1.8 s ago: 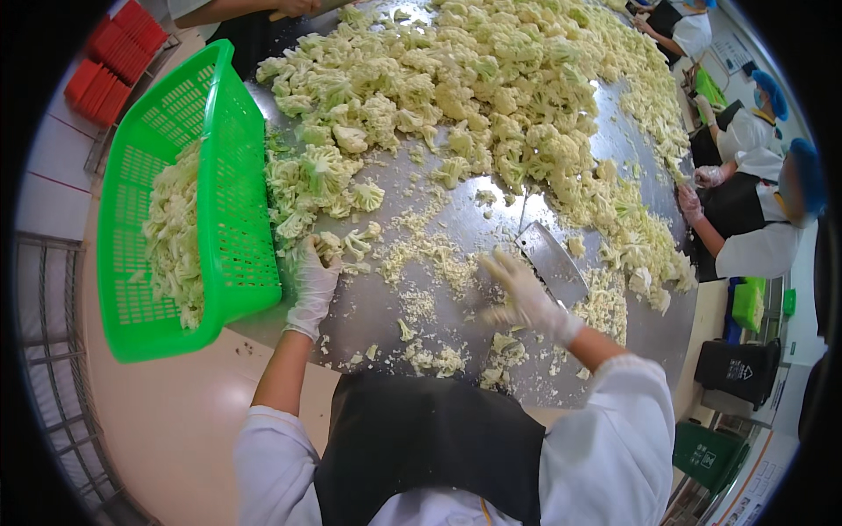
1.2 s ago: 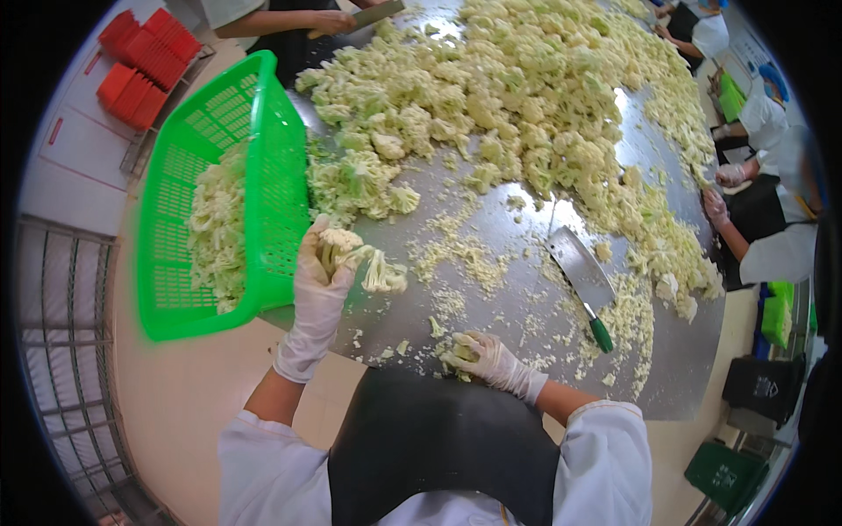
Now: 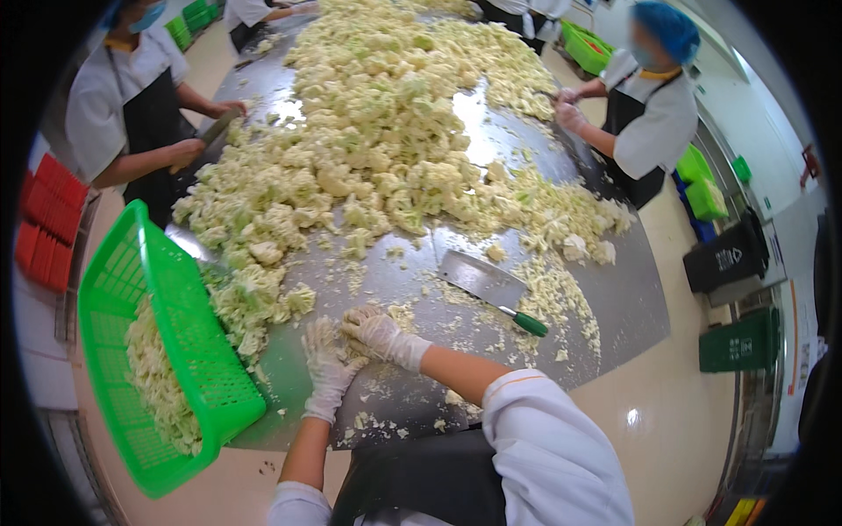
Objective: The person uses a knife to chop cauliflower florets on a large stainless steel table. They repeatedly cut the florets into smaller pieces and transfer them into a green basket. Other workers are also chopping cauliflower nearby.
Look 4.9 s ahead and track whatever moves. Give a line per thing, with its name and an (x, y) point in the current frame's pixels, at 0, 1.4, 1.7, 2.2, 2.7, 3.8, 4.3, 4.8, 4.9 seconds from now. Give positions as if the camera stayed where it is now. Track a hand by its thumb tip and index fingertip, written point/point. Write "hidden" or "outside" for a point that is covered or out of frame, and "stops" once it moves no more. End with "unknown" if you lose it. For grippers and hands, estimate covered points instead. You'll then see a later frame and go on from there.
green-handled cleaver: (489, 285) (541, 224) (565, 238) (540, 213) (576, 231) (528, 382) (473, 303) (543, 222) (528, 182)
bunch of cauliflower crumbs: (368, 329) (460, 265) (502, 216) (478, 244) (466, 264) (488, 263) (488, 263) hidden hidden
heap of cauliflower trimmings: (559, 220) (559, 220) (583, 222) (593, 233) (597, 257) (594, 251) stops
left hand: (372, 359)/(328, 317) (491, 240)/(495, 217) (516, 221)/(528, 200) (482, 218)/(481, 197) (479, 221)/(482, 197) (473, 290)/(478, 258) (431, 331)/(435, 316) (353, 200)/(337, 169) (341, 148)/(317, 130)
right hand: (353, 342)/(340, 323) (525, 259)/(525, 260) (552, 270)/(550, 272) (533, 246)/(524, 250) (564, 253)/(558, 259) (556, 408)/(553, 398) (498, 333)/(490, 337) (554, 263)/(556, 253) (533, 215)/(538, 203)

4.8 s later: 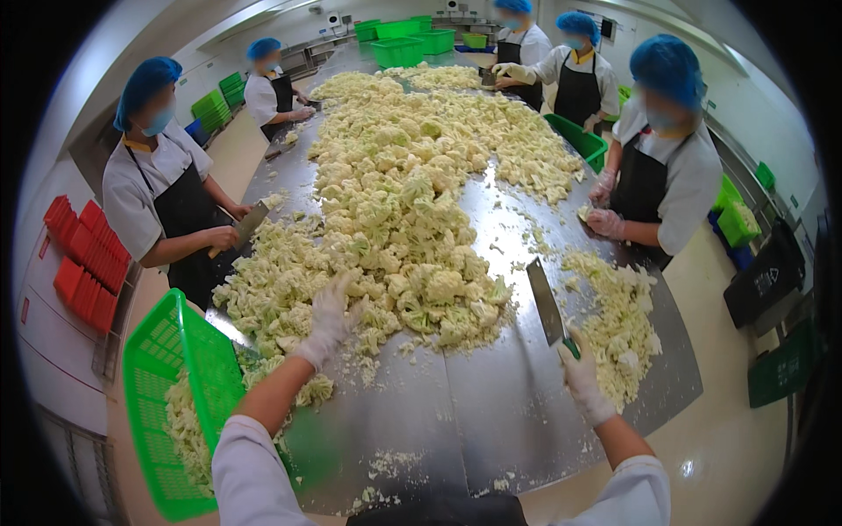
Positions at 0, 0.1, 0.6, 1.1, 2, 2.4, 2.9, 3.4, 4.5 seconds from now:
green-handled cleaver: (549, 308) (534, 268) (477, 242) (469, 291) (520, 402) (469, 429) (417, 458) (414, 456) (436, 450)
heap of large cauliflower florets: (421, 263) (420, 258) (431, 278) (419, 323) stops
cauliflower floret: hidden hidden hidden hidden (433, 397) (393, 432) (386, 451) (389, 457) (396, 451)
left hand: (364, 302)/(348, 274) (352, 253)/(331, 235) (388, 208)/(375, 204) (384, 266)/(377, 255) (444, 405)/(438, 381) (386, 429)/(384, 420) (383, 453)/(375, 447) (389, 459)/(382, 455) (397, 460)/(381, 448)
right hand: (563, 347)/(568, 336) (541, 300)/(548, 286) (482, 265)/(483, 244) (490, 326)/(484, 301) (529, 449)/(533, 438) (496, 464)/(495, 454) (455, 482)/(460, 476) (447, 477)/(455, 473) (475, 469)/(482, 466)

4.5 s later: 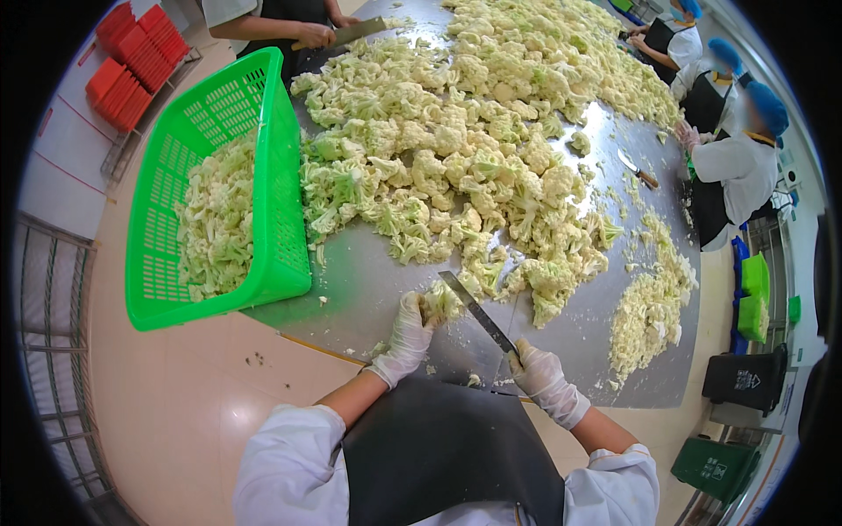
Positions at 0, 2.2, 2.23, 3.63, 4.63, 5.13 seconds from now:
green-handled cleaver: (483, 318) (478, 295) (478, 297) (502, 344) (478, 301) (456, 276)
cauliflower floret: (413, 246) (428, 251) (430, 263) (439, 306) hidden hidden
cauliflower floret: hidden (472, 240) (472, 240) (472, 240) (449, 270) (451, 270)
left hand: (435, 314)/(426, 295) (425, 265)/(426, 232) (425, 276)/(427, 242) (452, 264)/(438, 262) (438, 283)/(440, 257) (439, 280)/(439, 263)
right hand: (512, 354)/(519, 353) (496, 336)/(505, 333) (496, 338)/(505, 336) (528, 371)/(534, 371) (503, 343)/(511, 343) (480, 312)/(487, 309)

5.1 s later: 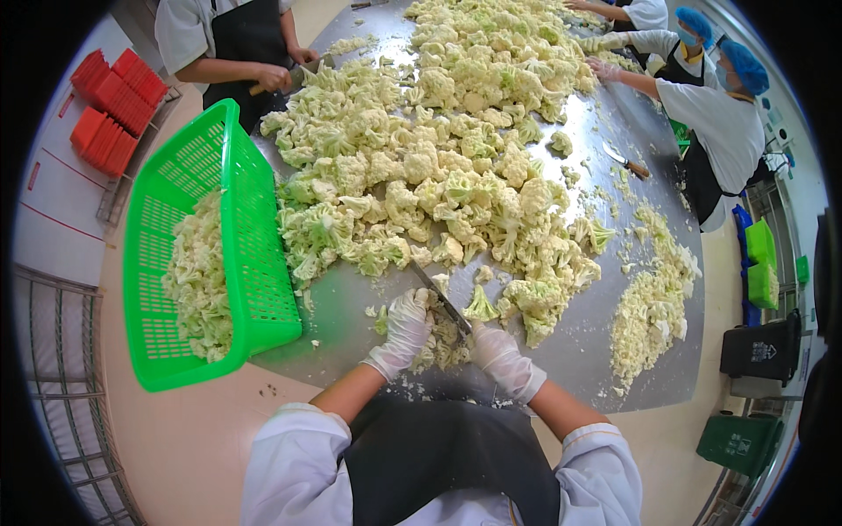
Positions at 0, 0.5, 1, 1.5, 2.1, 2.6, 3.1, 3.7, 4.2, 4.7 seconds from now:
green-handled cleaver: (445, 302) (463, 323) (445, 313) (498, 335) (487, 335) (489, 324) (495, 356) (510, 321) (489, 332) (473, 308)
cauliflower floret: hidden hidden hidden hidden (448, 249) (448, 249) (448, 249) (458, 285) (456, 304) (456, 302)
left hand: (427, 309)/(425, 294) (431, 316)/(426, 304) (440, 318)/(431, 301) (468, 323)/(468, 315) (461, 328)/(459, 321) (464, 331)/(461, 313) (469, 330)/(459, 315) (459, 289)/(453, 272) (453, 296)/(451, 302) (454, 296)/(446, 293)
right hand: (472, 337)/(480, 332) (488, 361)/(498, 359) (473, 347)/(481, 342) (514, 374)/(522, 374) (506, 375)/(515, 371) (509, 366)/(516, 363) (509, 394)/(517, 392) (520, 360)/(528, 358) (508, 376)/(516, 376) (491, 349)/(499, 348)

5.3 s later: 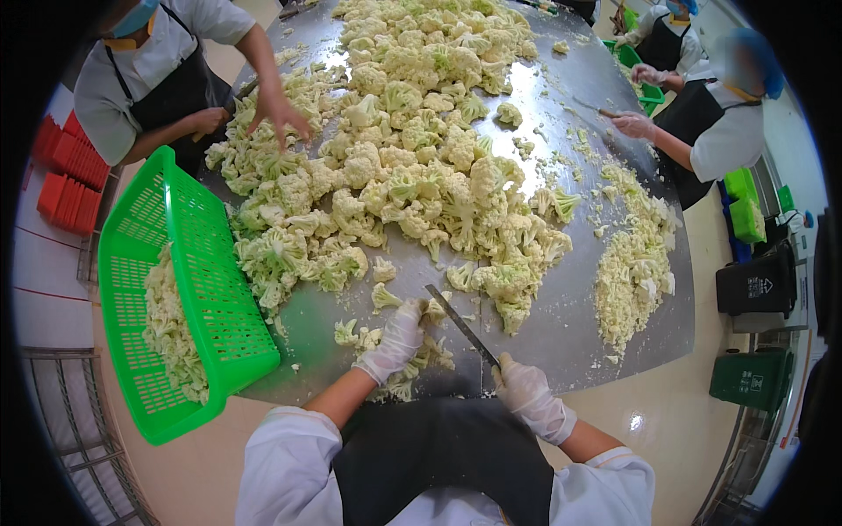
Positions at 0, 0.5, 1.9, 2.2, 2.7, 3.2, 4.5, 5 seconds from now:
green-handled cleaver: (466, 329) (466, 297) (469, 308) (454, 293) (465, 304) (452, 304) (466, 328) (485, 310)
cauliflower floret: (460, 276) (460, 276) (439, 274) (430, 275) (433, 293) (434, 326) hidden hidden
left hand: (423, 317)/(426, 307) (422, 313)/(422, 310) (431, 295)/(430, 278) (421, 291)/(426, 277) (438, 298)/(438, 288) (439, 319)/(437, 309) (439, 315)/(433, 310) (444, 286)/(445, 266)
right hand: (496, 370)/(503, 368) (489, 343)/(497, 341) (501, 346)/(507, 344) (486, 334)/(491, 325) (492, 346)/(501, 338) (479, 344)/(487, 338) (494, 366)/(500, 361) (508, 350)/(515, 347)

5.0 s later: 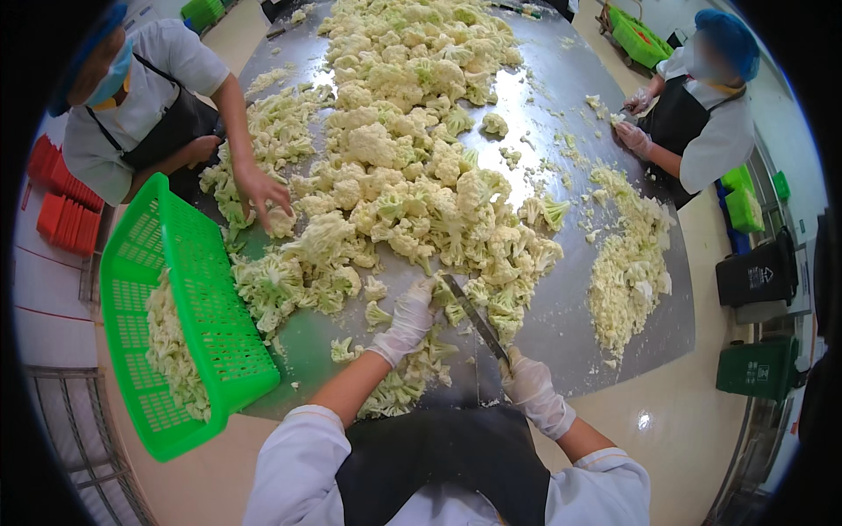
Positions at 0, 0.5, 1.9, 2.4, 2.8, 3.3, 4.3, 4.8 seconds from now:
green-handled cleaver: (479, 322) (454, 332) (426, 317) (495, 308) (493, 340) (472, 333) (441, 308) (529, 312)
cauliflower floret: (445, 292) (430, 317) (408, 327) hidden hidden hidden hidden hidden
cauliflower floret: hidden hidden (450, 281) (454, 282) (430, 309) (437, 312) (414, 314) hidden
left hand: (438, 300)/(437, 281) (419, 319)/(419, 305) (402, 333)/(407, 324) (458, 298)/(455, 280) (428, 319)/(422, 293) (432, 315)/(430, 297) (416, 308)/(411, 301) (446, 329)/(440, 314)
right hand: (503, 361)/(510, 358) (480, 370)/(489, 367) (450, 350)/(459, 346) (499, 355)/(498, 351) (504, 380)/(510, 379) (491, 377)/(499, 375) (459, 346)/(463, 343) (527, 352)/(524, 350)

